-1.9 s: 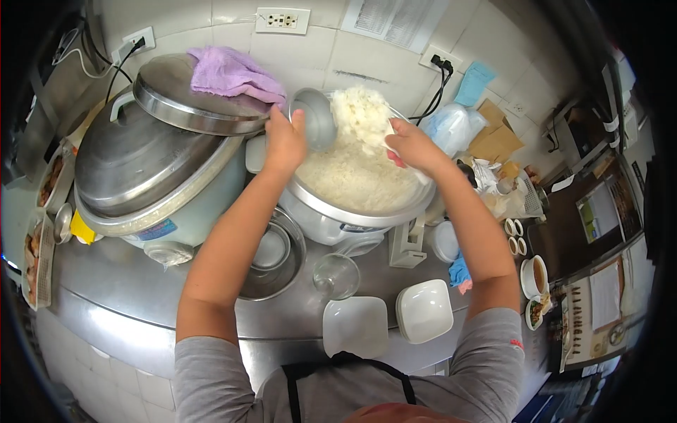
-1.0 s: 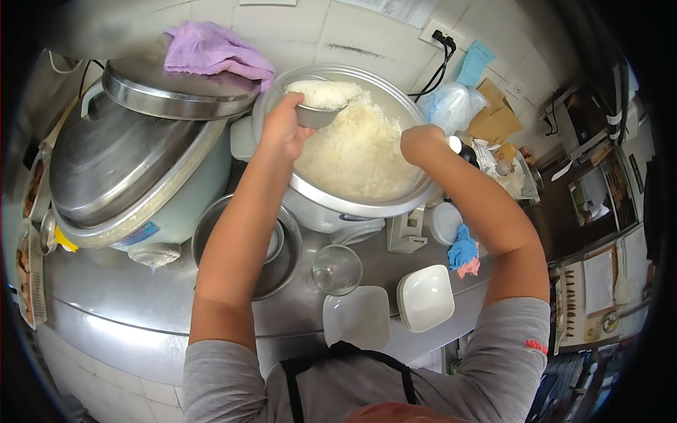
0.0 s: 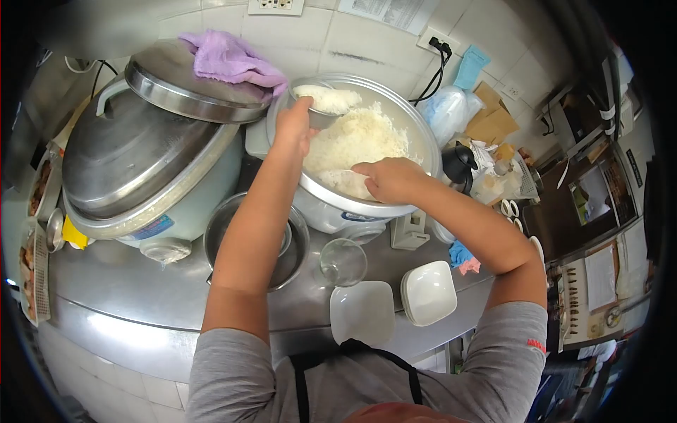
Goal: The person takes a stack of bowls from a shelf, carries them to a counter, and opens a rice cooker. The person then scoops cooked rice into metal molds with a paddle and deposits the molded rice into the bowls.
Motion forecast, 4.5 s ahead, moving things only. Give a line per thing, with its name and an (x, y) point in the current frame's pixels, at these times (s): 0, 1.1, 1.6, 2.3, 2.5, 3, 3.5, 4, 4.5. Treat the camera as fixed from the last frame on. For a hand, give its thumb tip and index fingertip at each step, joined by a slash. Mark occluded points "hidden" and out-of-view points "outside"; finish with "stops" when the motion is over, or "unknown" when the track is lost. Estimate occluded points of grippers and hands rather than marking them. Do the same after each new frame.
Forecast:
white rice paddle: (349, 181) (348, 95) (410, 110) (437, 152) (436, 171) (435, 199) (459, 189) (480, 176) (468, 172)
round metal rice mold: (320, 106) (335, 113) (334, 105) (391, 167) (405, 180) (408, 180) (414, 180) (418, 183) (418, 185)
left hand: (309, 98)/(312, 100) (321, 106)/(327, 106) (326, 109)/(320, 99) (379, 146)/(385, 146) (391, 158)/(397, 157) (395, 151)/(398, 155) (395, 154)/(398, 151) (399, 156)/(402, 155) (399, 156)/(400, 150)
right hand: (375, 182)/(357, 173) (384, 125)/(364, 97) (413, 136)/(417, 108) (465, 188)/(447, 163) (469, 201)/(456, 174) (451, 219)/(444, 203) (471, 201)/(455, 201) (485, 184)/(471, 181) (478, 190)/(470, 184)

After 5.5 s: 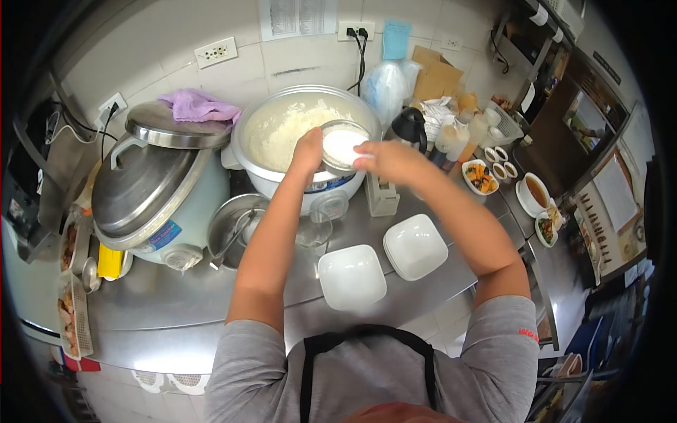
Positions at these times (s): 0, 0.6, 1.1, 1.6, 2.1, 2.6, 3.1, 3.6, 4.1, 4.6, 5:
white rice paddle: (349, 149) (420, 138) (445, 215) (420, 236) (394, 257) (348, 292) (316, 200) (231, 237) (242, 244) (220, 203) (227, 190)
round metal rice mold: (343, 147) (358, 150) (353, 266) (355, 273) (354, 256) (240, 235) (203, 248) (178, 289) (184, 296) (174, 280) (182, 227)
flat metal mold disc: hidden hidden (357, 264) (357, 270) (375, 268) (356, 265) (321, 234) (246, 238) (245, 228) (244, 217) (231, 198)
left hand: (317, 130)/(327, 135) (334, 130)/(344, 136) (356, 289)/(354, 265) (357, 293)/(360, 275) (350, 269)/(345, 256) (238, 228)/(225, 226) (187, 253)/(187, 248) (163, 306)/(165, 288) (169, 309)/(172, 294) (157, 298)/(161, 282) (197, 241)/(173, 230)
right hand: (359, 164)/(361, 151) (428, 156)/(425, 140) (450, 230)/(443, 219) (426, 252)/(420, 239) (402, 273)/(403, 261) (365, 283)/(362, 280) (337, 218)/(326, 209) (250, 224)/(248, 223) (262, 238)/(261, 234) (244, 207)/(248, 204) (250, 198)/(250, 190)

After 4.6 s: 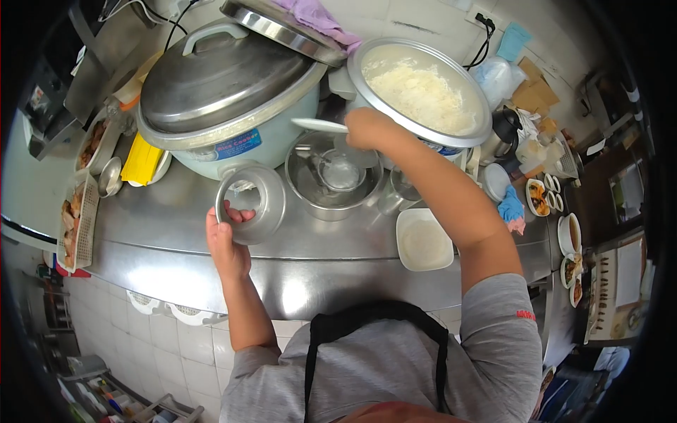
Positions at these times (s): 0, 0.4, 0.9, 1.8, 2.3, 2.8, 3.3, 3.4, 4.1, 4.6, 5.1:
white rice paddle: (326, 127) (346, 115) (398, 37) (435, 82) (419, 97) (402, 110) (421, 115) (430, 103) (438, 73) (467, 82) (409, 96)
round metal rice mold: (252, 203) (287, 139) (353, 92) (391, 47) (392, 49) (394, 49) (390, 52) (386, 50) (396, 56) stops
flat metal mold disc: (358, 151) (357, 126) (356, 88) (388, 49) (390, 52) (392, 52) (388, 54) (384, 52) hidden hidden hidden
left hand: (224, 223)/(228, 202) (304, 162)/(271, 140) (329, 99)/(343, 89) (380, 44)/(385, 45) (384, 46)/(380, 52) (387, 43)/(384, 48) (382, 50)/(378, 53) (385, 48)/(370, 51) (386, 47)/(392, 52) (387, 46)/(395, 49) (384, 49)/(391, 54)
right hand: (356, 140)/(357, 139) (373, 134)/(371, 125) (394, 55)/(399, 60) (453, 85)/(450, 83) (440, 102)/(437, 98) (422, 116)/(418, 112) (434, 122)/(423, 123) (446, 113)/(434, 114) (452, 77)/(449, 71) (438, 80)/(432, 78) (427, 101)/(420, 94)

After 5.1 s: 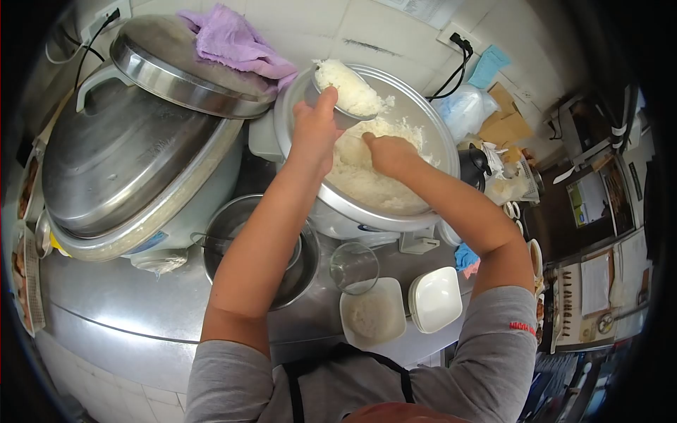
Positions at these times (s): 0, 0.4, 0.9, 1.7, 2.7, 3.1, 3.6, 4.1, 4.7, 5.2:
white rice paddle: (357, 146) (348, 178) (420, 148) (452, 91) (417, 121) (395, 110) (386, 125) (399, 118) (399, 117) (461, 151)
round metal rice mold: (341, 97) (340, 98) (341, 97) (368, 109) (367, 117) (372, 120) (370, 119) (367, 109) (370, 114) (414, 158)
left hand: (327, 90)/(337, 93) (328, 91)/(335, 92) (329, 93)/(328, 94) (345, 95)/(358, 95) (348, 98)/(361, 105) (356, 104)/(366, 110) (349, 102)/(354, 107) (347, 100)/(346, 99) (347, 105)/(358, 105) (392, 147)/(402, 141)
right hand: (380, 153)/(371, 142) (367, 180)/(352, 168) (433, 155)/(419, 145) (472, 132)/(471, 91) (433, 143)/(445, 111) (403, 129)/(393, 104) (388, 153)/(390, 124) (410, 113)/(390, 110) (401, 147)/(397, 115) (464, 181)/(461, 148)

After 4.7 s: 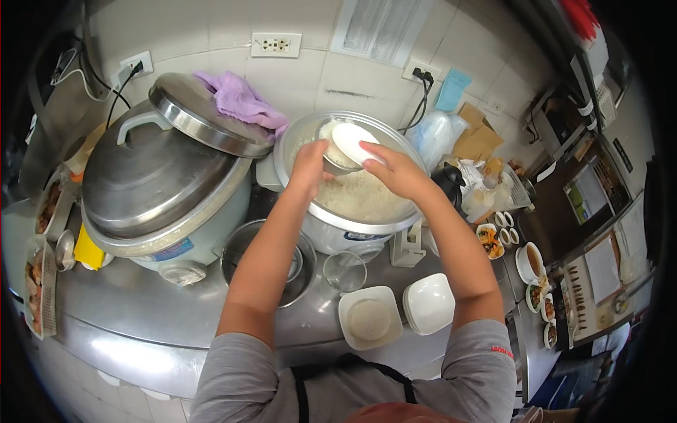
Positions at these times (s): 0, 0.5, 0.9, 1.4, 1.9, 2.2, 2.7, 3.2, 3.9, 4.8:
white rice paddle: (360, 146) (406, 161) (495, 245) (460, 294) (453, 287) (446, 283) (447, 282) (478, 291) (459, 289) (398, 287)
round metal rice mold: (343, 148) (377, 175) (443, 293) (443, 304) (443, 302) (427, 283) (432, 286) (419, 270) (416, 276) (282, 351)
flat metal mold disc: hidden hidden hidden (435, 301) (436, 297) (428, 294) (428, 294) (459, 283) (471, 280) (365, 321)
white square bowl: (429, 302) (429, 302) (429, 302) (429, 302) (429, 302) (423, 296) (419, 294) (448, 279) (455, 280) (455, 280)
left hand: (324, 143)/(334, 142) (351, 165)/(364, 162) (432, 291)/(427, 282) (430, 323)/(443, 305) (432, 316)/(438, 306) (416, 296)/(416, 289) (422, 293)/(416, 285) (401, 270)/(396, 270) (396, 274)/(396, 275) (262, 342)/(257, 338)
right hand: (362, 166)/(360, 145) (411, 182)/(409, 159) (491, 263)/(492, 242) (456, 307)/(460, 304) (453, 304)/(454, 300) (449, 302)/(448, 298) (446, 301)/(442, 303) (471, 300)/(467, 296) (469, 299)/(470, 293) (387, 313)/(387, 310)

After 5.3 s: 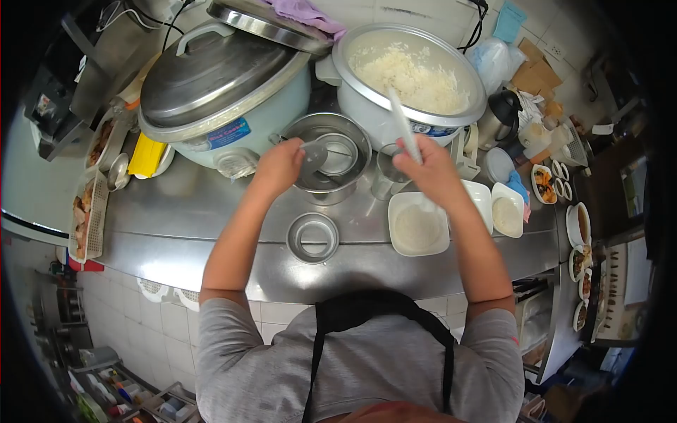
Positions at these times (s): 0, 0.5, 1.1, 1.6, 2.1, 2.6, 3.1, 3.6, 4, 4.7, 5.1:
white rice paddle: (406, 132) (350, 225) (344, 205) (367, 85) (440, 25) (421, 72) (434, 90) (417, 99) (412, 99) (429, 94) (415, 41)
round metal rice mold: (313, 238) (313, 238) (340, 245) (345, 146) (362, 38) (378, 36) (376, 38) (377, 39) (375, 39) (382, 44) (393, 54)
flat metal mold disc: (310, 158) hidden hidden (330, 119) (357, 41) (376, 44) (375, 45) (376, 46) (374, 46) (378, 52) (390, 61)
left hand: (305, 154)/(304, 151) (317, 183)/(317, 181) (301, 163)/(301, 158) (320, 116)/(313, 109) (334, 34)/(349, 34) (356, 27)/(364, 31) (355, 30)/(363, 34) (358, 29)/(353, 35) (358, 29)/(352, 35) (363, 31)/(362, 36) (371, 34)/(379, 44)
right hand: (396, 158)/(399, 145) (359, 243)/(363, 228) (368, 227)/(371, 207) (374, 118)/(384, 103) (443, 26)/(454, 43) (434, 66)/(431, 66) (447, 85)/(444, 85) (430, 95)/(430, 97) (426, 93)/(425, 95) (440, 89)/(431, 89) (435, 46)/(425, 35)

